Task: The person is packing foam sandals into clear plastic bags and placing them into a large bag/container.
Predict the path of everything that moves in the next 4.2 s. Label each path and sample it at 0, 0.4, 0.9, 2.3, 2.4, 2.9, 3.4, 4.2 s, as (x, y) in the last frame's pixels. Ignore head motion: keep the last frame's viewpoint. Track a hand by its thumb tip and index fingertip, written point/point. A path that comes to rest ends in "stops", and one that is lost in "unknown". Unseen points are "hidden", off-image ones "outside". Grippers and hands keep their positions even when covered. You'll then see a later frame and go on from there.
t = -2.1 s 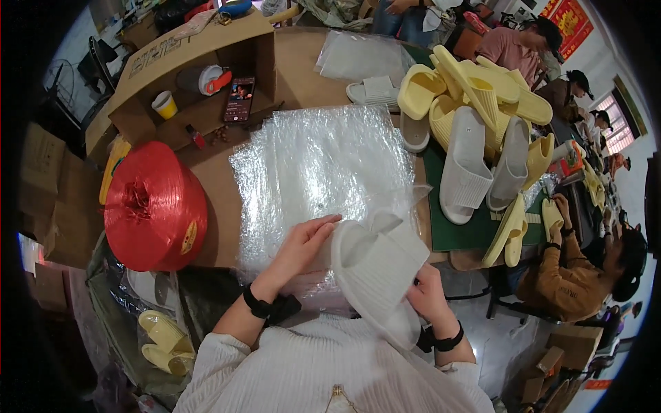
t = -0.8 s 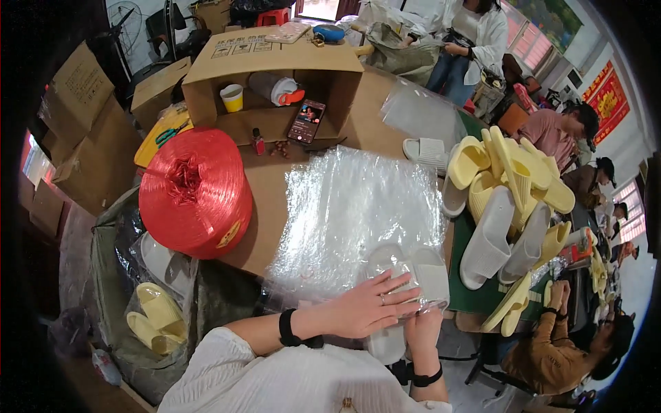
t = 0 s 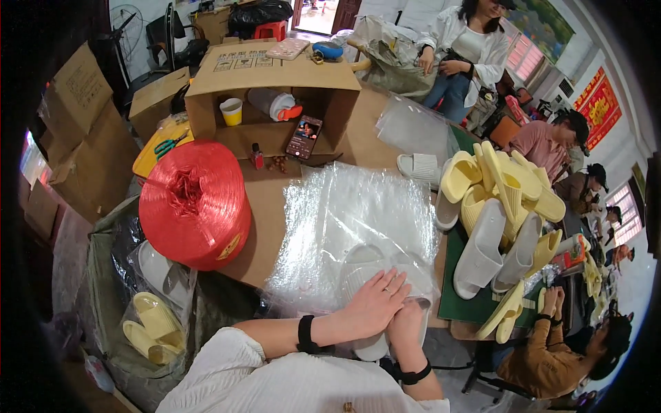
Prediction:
pair of white foam sandals: (384, 291) (391, 264) (378, 251) stops
clear plastic bag: (382, 244) (391, 254) (373, 252) (378, 256) (376, 255) (377, 254) (382, 253) (380, 245)
left hand: (399, 306)/(408, 283) (400, 342)/(420, 324) (348, 309)/(348, 274) (306, 286)/(299, 283) (315, 291)/(305, 290) (315, 299)/(316, 300) (319, 292)/(328, 288) (351, 299)/(348, 280)
right hand: (390, 306)/(392, 302) (395, 279)/(400, 288) (378, 304)/(384, 281) (417, 302)/(421, 294) (409, 313)/(414, 302) (423, 323)/(423, 302) (423, 300)/(422, 293) (388, 306)/(418, 288)

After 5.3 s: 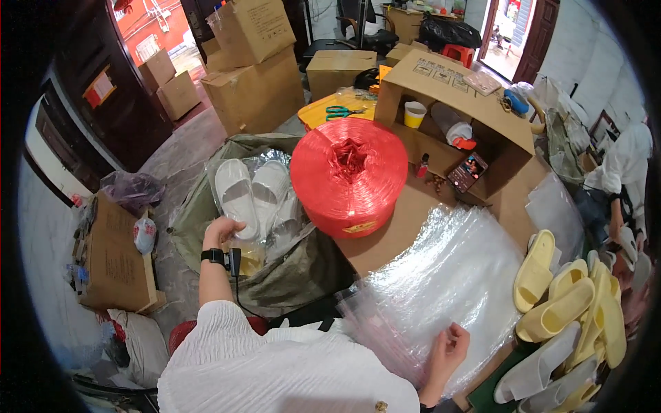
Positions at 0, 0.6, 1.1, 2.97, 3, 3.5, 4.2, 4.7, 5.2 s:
pair of yellow foam sandals: (545, 292) (545, 292) (545, 292) (465, 295) (467, 295) (471, 335) (470, 391) (462, 402) (450, 403)
clear plastic bag: hidden (464, 292) (464, 292) (464, 292) (464, 292) (464, 292) (464, 292) (472, 295) (477, 294)
left hand: (243, 224)/(240, 223) (372, 250)/(382, 223) (424, 325)/(445, 309) (430, 329)/(449, 304) (429, 329)/(449, 305) (420, 336)/(448, 307) (407, 349)/(445, 324) (433, 332)/(454, 318) (442, 316)/(447, 313)
right hand: (441, 335)/(452, 327) (431, 339)/(446, 330) (513, 349)/(529, 340) (469, 307)/(472, 296) (473, 309)/(477, 299) (470, 338)/(477, 340) (469, 397)/(480, 389) (461, 407)/(472, 399) (441, 397)/(453, 385)

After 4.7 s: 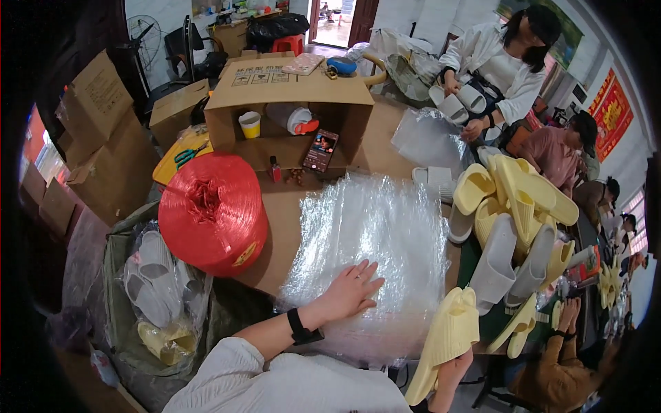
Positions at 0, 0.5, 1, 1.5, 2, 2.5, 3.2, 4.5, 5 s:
pair of yellow foam sandals: (446, 339) (432, 349) (411, 335) (392, 283) (384, 271) (387, 267) (381, 252) stops
clear plastic bag: (382, 253) (385, 251) (396, 245) (388, 264) (384, 266) (384, 264) (377, 254) (381, 246) (381, 242)
left hand: (373, 302)/(382, 280) (368, 286)/(372, 281) (387, 289)/(396, 279) (396, 318)/(412, 300) (343, 314)/(352, 281) (336, 293)/(343, 260) (315, 274)/(320, 251) (314, 276)/(312, 280) (336, 277)/(314, 251)
right hand: (450, 342)/(455, 329) (422, 349)/(425, 332) (416, 340)/(424, 340) (397, 287)/(401, 288) (405, 336)/(408, 327) (423, 305)/(437, 284) (408, 308)/(418, 293) (420, 298)/(420, 302) (403, 294)/(424, 292)

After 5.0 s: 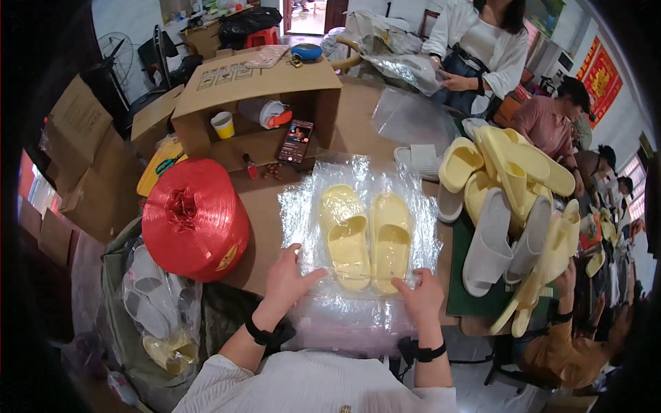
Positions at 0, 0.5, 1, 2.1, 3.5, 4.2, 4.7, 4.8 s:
pair of yellow foam sandals: (367, 240) (367, 246) (389, 244) (137, 285) (146, 286) stops
clear plastic bag: (365, 229) (366, 233) (387, 235) (139, 285) (146, 289) stops
pair of yellow foam sandals: (553, 253) (553, 253) (553, 253) (553, 253) (553, 253) (521, 246) (501, 253) (479, 253)
left hand: (323, 270)/(299, 245) (336, 274)/(329, 252) (356, 281)/(355, 267) (142, 309)/(136, 300) (320, 292)/(323, 264) (346, 294)/(349, 272) stops
right hand: (396, 281)/(417, 277) (400, 279)/(411, 280) (422, 299)/(429, 304) (381, 285)/(386, 277) (382, 296)/(386, 289) (525, 248)/(538, 240) (511, 255)/(522, 240) (491, 256)/(503, 238)

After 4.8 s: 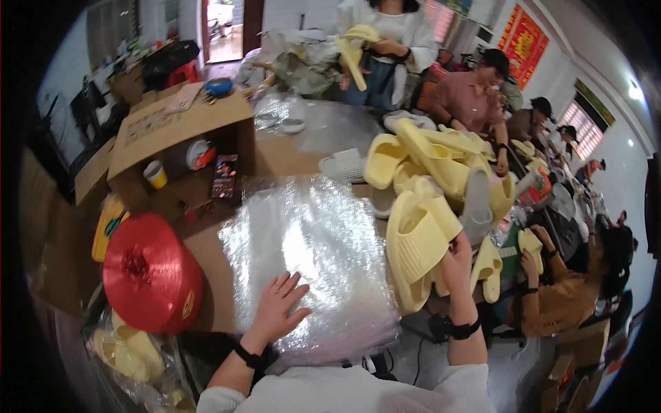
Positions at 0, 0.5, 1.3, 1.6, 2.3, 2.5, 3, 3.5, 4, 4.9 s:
pair of yellow foam sandals: (421, 240) (325, 260) (404, 303) (407, 306) (413, 314) (412, 319) (391, 323) (432, 326) (408, 327) (348, 295)
clear plastic bag: (315, 263) (314, 249) (315, 252) (317, 249) (310, 248) (310, 248) (315, 248) (317, 254) (315, 254) (335, 264)
left hand: (310, 310)/(306, 288) (314, 310)/(310, 285) (327, 305)/(323, 280) (305, 272)/(308, 267) (319, 289)/(320, 274) (311, 277)/(316, 272) (309, 274)/(317, 270) (310, 277)/(317, 271) (313, 277)/(319, 270) (352, 324)/(368, 303)
right hand: (436, 238)/(443, 219) (327, 262)/(339, 249) (415, 302)/(414, 292) unknown

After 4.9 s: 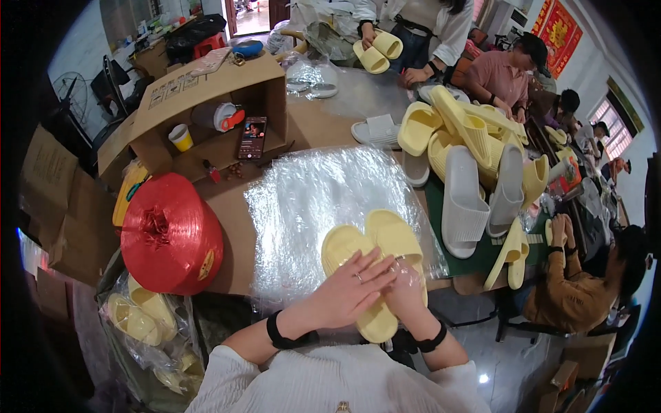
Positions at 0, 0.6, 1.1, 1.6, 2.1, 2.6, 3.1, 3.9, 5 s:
pair of yellow foam sandals: (374, 263) (342, 219) (342, 219) (342, 219) (350, 218) (356, 214) (343, 209) (118, 319) (109, 350)
clear plastic bag: (362, 232) (336, 225) (343, 226) (340, 222) (343, 214) (349, 209) (335, 206) (120, 322) (110, 351)
left hand: (375, 293)/(395, 273) (323, 310)/(336, 286) (313, 275)/(298, 282) (288, 272)/(291, 273) (305, 272)/(302, 271) (325, 253)/(324, 244) (325, 269)/(320, 242) (126, 345)/(119, 336) (114, 365)/(109, 370)
right hand: (379, 278)/(384, 270) (356, 271)/(365, 245) (427, 251)/(424, 247) (410, 261)/(406, 259) (419, 242)/(416, 239) (388, 267)/(402, 247) (361, 289)/(370, 265) (370, 254)/(370, 249) (365, 260)/(364, 256)

